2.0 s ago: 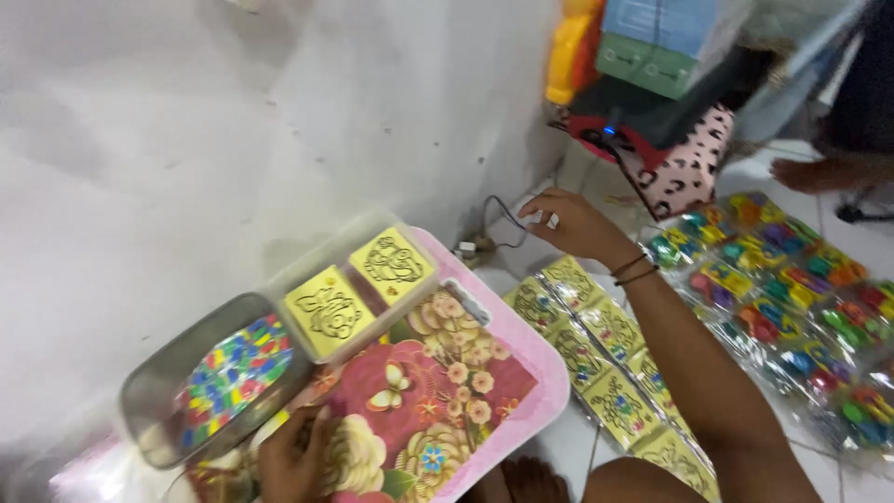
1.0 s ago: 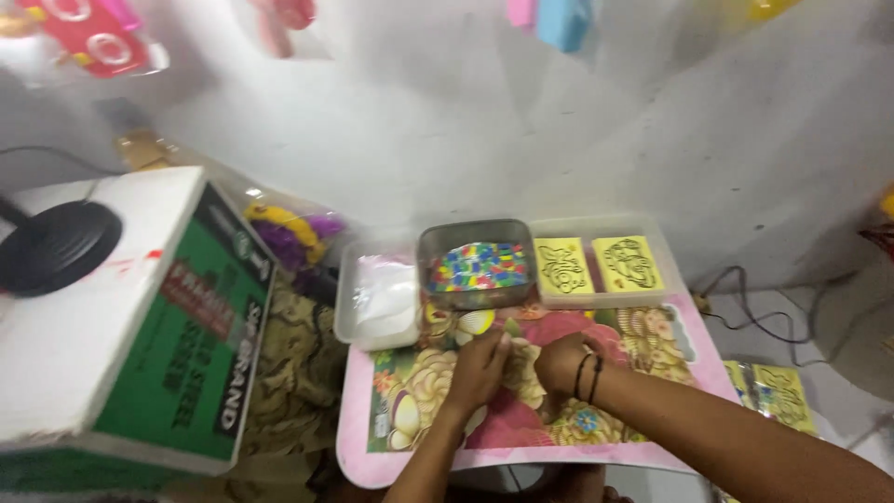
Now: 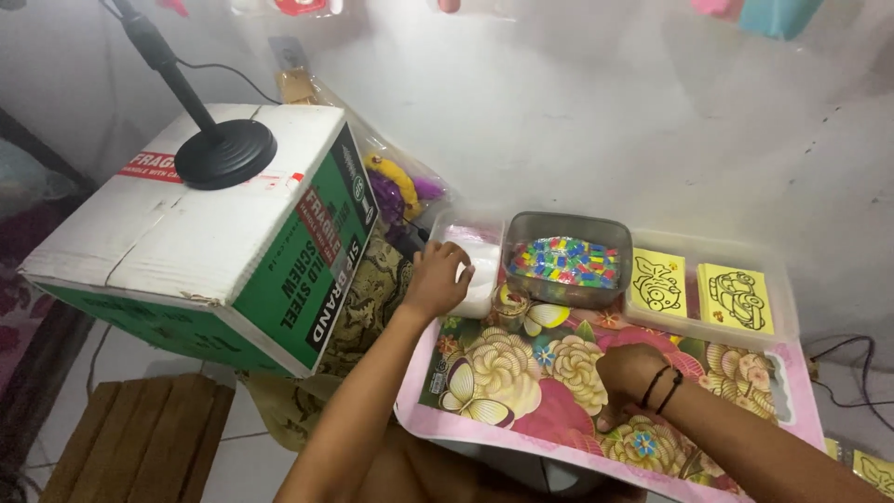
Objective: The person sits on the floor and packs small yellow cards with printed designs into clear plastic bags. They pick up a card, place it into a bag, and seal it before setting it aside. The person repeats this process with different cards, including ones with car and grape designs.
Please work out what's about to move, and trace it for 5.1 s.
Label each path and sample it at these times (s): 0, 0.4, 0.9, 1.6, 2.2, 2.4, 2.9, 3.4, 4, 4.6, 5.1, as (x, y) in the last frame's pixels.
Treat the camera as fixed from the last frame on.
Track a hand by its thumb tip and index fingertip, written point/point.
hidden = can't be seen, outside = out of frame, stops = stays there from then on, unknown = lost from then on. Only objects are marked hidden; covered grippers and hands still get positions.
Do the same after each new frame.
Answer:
clear plastic bag: hidden hidden hidden hidden hidden hidden (480, 260) (482, 213) (668, 287) (665, 304) (640, 319)
left hand: (470, 269)/(466, 268) (474, 289)/(472, 278) (470, 291)/(465, 286) (471, 290)/(474, 272) (473, 286)/(479, 262) (474, 284)/(482, 262) (472, 276)/(482, 251) (481, 251)/(487, 217) (643, 344)/(663, 313) (641, 329)/(641, 326) (609, 328)/(605, 332)
right hand: (616, 436)/(624, 387) (612, 431)/(633, 398) (616, 428)/(635, 403) (614, 435)/(636, 408) (625, 430)/(625, 394) (624, 428)/(629, 392) (621, 440)/(627, 402) (611, 403)/(640, 383) (683, 296)/(689, 275) (710, 288)/(704, 292) (698, 293)/(693, 299)

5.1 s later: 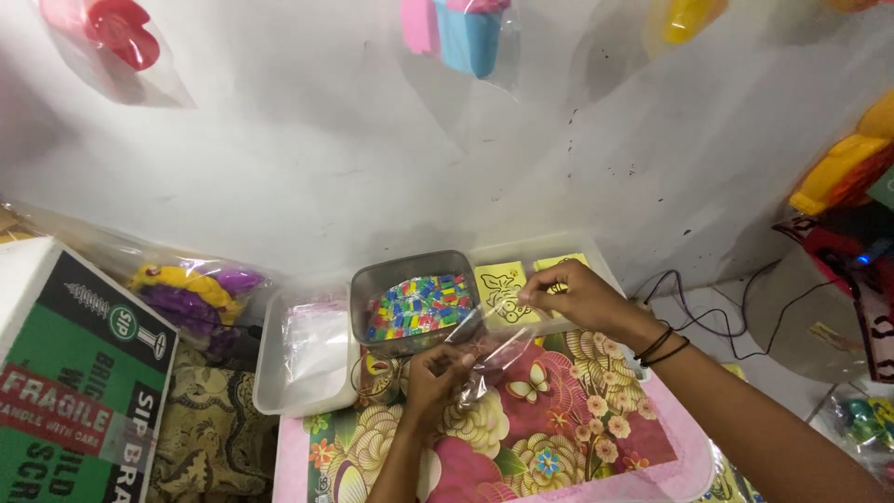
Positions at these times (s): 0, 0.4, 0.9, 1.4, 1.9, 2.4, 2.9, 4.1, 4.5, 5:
yellow card with car design: (560, 270) (560, 270) (560, 270) (557, 284) (542, 270) (550, 259) (521, 384) (498, 402) (506, 392) (520, 357)
left hand: (468, 360)/(468, 364) (474, 366)/(473, 369) (466, 371)/(471, 357) (467, 363)/(468, 364) (462, 362)/(465, 365) (461, 358)/(467, 360) (462, 359)/(466, 363) (464, 357)/(469, 366) (456, 352)/(461, 362) (450, 349)/(455, 360)
right hand: (523, 303)/(523, 308) (515, 330)/(500, 328) (525, 317)/(497, 328) (557, 270)/(573, 283) (550, 289)/(561, 282) (575, 268)/(558, 240) (592, 335)/(583, 347) (522, 436)/(540, 389) (538, 423)/(517, 373) (531, 378)/(533, 363)

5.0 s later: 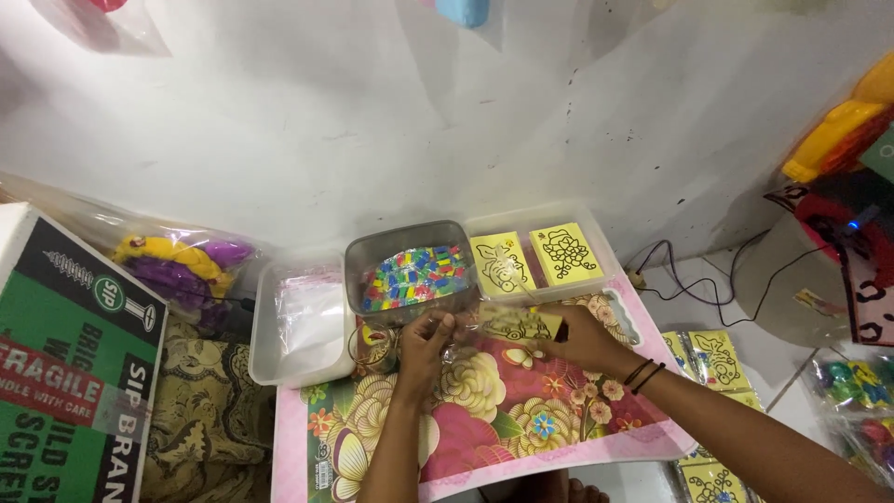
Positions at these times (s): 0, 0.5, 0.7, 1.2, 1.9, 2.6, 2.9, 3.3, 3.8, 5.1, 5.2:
yellow card with car design: (520, 324) (521, 319) (519, 319) (534, 284) (552, 257) (550, 263) (537, 275) (513, 299) (499, 303) (473, 326) (473, 325)
clear plastic bag: (479, 321) (475, 319) (473, 317) (476, 301) (477, 287) (479, 306) (483, 295) (483, 311) (490, 308) (493, 315) (494, 314)
left hand: (451, 315)/(456, 326) (449, 314)/(454, 326) (449, 312)/(454, 325) (449, 312)/(453, 323) (452, 310)/(460, 317) (453, 313)/(460, 316) (460, 317)/(464, 317) (469, 322)/(473, 314) (463, 323)/(463, 317) stops
right hand: (532, 343)/(534, 328) (525, 335)/(561, 352) (524, 335)/(541, 324) (554, 303)/(564, 306) (580, 260)/(575, 263) (576, 268)/(574, 271) (565, 278)/(562, 281) (558, 285)/(539, 290) (526, 305)/(528, 280) (521, 305)/(513, 301) (523, 300)/(515, 294)

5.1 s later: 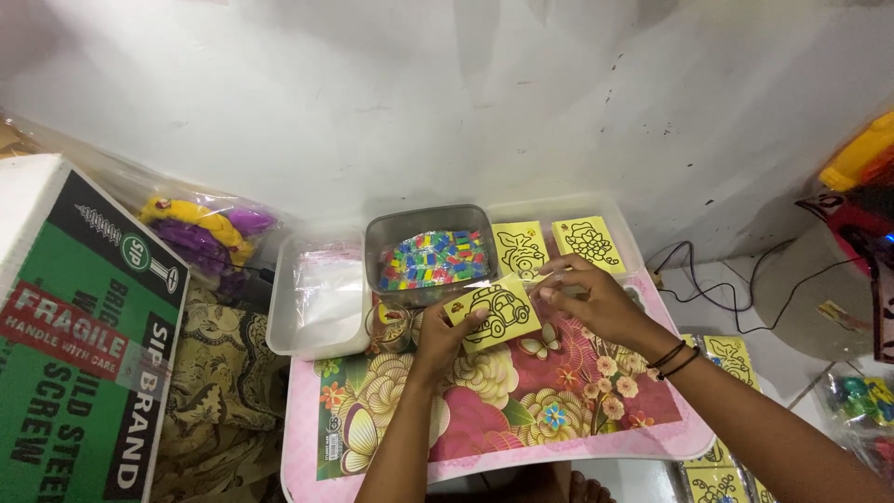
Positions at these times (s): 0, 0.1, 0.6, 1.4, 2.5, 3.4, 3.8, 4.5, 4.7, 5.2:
yellow card with car design: (493, 313) (492, 313) (501, 316) (506, 314) (504, 305) (517, 295) (522, 290) (506, 318) (485, 324) (487, 299)
clear plastic bag: (514, 303) (515, 303) (522, 310) (527, 309) (531, 286) (555, 283) (559, 282) (556, 259) (545, 265) (517, 284)
left hand: (488, 313)/(479, 310) (488, 311)/(479, 309) (489, 314)/(487, 311) (490, 316)/(490, 323) (483, 312)/(485, 322) (463, 308)/(461, 308) (460, 313)/(460, 306) (474, 315)/(475, 301) (471, 310)/(473, 308) (470, 302)/(468, 315)
right hand: (544, 295)/(535, 291) (547, 291)/(538, 284) (544, 305)/(538, 295) (548, 300)/(541, 284) (567, 261)/(570, 260) (422, 348)/(395, 333) (412, 333)/(404, 333) (408, 310)/(409, 304) (456, 313)/(464, 313) (525, 348)/(528, 346)

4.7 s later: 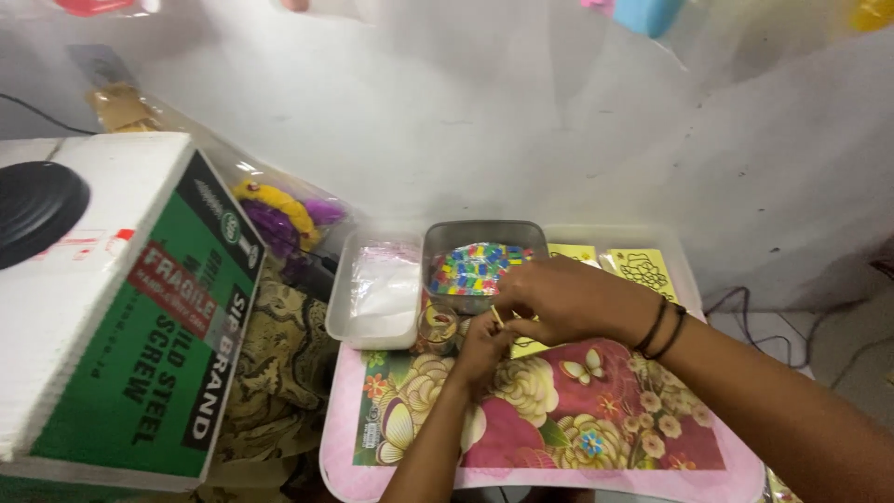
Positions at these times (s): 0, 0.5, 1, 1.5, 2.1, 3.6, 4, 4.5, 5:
yellow card with car design: (531, 341) (536, 316) (537, 313) (538, 314) (537, 313) (543, 320) (535, 318) (542, 333) (540, 330)
clear plastic bag: (596, 291) (568, 306) (570, 304) (572, 303) (571, 303) (578, 303) (573, 309) (585, 326) (580, 327)
small wooden stick: (496, 316) hidden hidden hidden (589, 364) (654, 298) hidden hidden hidden
left hand: (519, 325)/(520, 324) (520, 317)/(516, 330) (521, 313)/(521, 329) (518, 314)/(518, 329) (517, 314)/(517, 328) (529, 316)/(525, 332) (505, 321)/(515, 321) (530, 344)/(526, 328) (534, 345)/(525, 326)
right hand: (515, 324)/(521, 325) (571, 369)/(574, 367) (569, 360)/(571, 361) (586, 373)/(579, 368) (573, 375)/(573, 369) (628, 299)/(618, 293) (603, 319)/(599, 307) (583, 337)/(579, 320) (567, 345)/(571, 341)

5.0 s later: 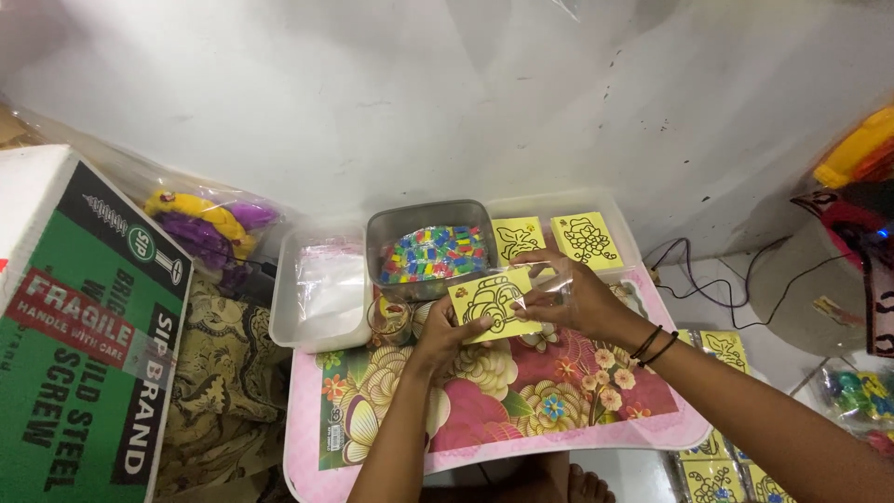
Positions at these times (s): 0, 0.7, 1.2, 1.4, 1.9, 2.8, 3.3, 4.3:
right hand: (516, 318)/(521, 313) (539, 304)/(529, 285) (529, 301)/(524, 282) (546, 297)/(550, 303) (542, 301)/(544, 311) (537, 307)/(537, 308) (534, 312)/(534, 301) (517, 325)/(510, 310)

